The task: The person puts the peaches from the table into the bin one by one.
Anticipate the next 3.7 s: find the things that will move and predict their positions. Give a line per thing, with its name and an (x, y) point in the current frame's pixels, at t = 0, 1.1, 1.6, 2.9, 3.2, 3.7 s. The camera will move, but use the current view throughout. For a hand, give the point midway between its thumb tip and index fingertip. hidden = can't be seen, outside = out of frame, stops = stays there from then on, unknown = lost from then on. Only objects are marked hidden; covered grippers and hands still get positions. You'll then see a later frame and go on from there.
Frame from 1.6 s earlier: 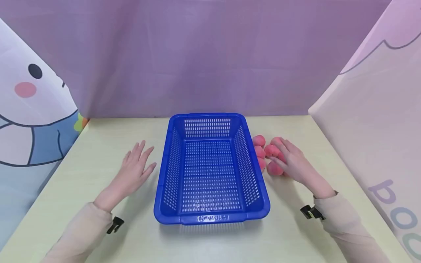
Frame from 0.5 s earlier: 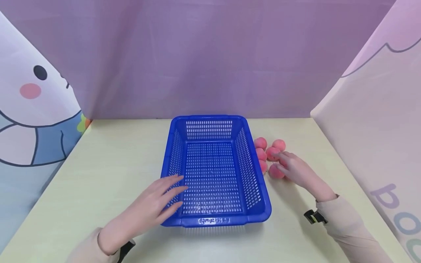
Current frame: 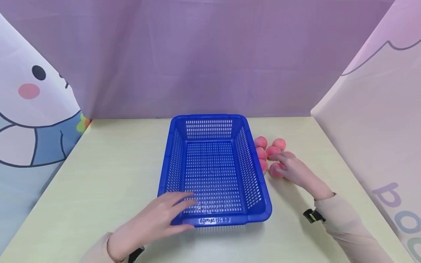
pink peach: (277, 170) (277, 169) (276, 169) (267, 128) (250, 121) (220, 118)
left hand: (194, 215) (197, 224) stops
right hand: (271, 163) (267, 164) (270, 168) (263, 131) (245, 122) (217, 120)

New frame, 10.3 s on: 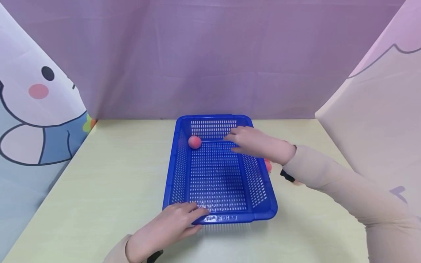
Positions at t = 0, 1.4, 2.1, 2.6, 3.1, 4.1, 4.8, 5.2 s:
pink peach: hidden (297, 175) (297, 175) (297, 175) (297, 175) (297, 174) (296, 157) (288, 143)
right hand: (226, 146) (279, 156) (287, 164) (290, 170) (291, 175) (291, 176) (292, 160) (285, 146)

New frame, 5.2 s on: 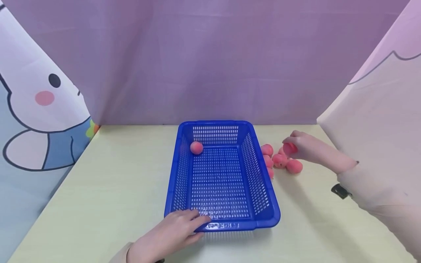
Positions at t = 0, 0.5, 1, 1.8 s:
pink peach: (290, 148) (280, 138) (266, 130) hidden
right hand: (287, 151) (278, 141) (263, 132) unknown

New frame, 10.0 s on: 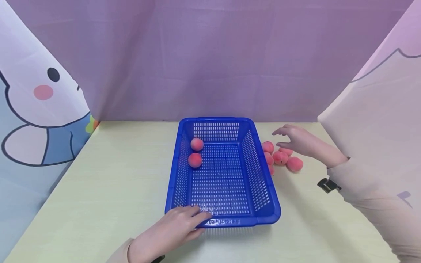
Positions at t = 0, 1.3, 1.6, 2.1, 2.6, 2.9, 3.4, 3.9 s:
pink peach: (295, 164) (295, 164) (295, 164) (294, 163) (294, 163) (293, 163) (294, 162) (297, 156)
right hand: (275, 141) (289, 158) (289, 160) (288, 163) (288, 164) (288, 163) (290, 163) (293, 158)

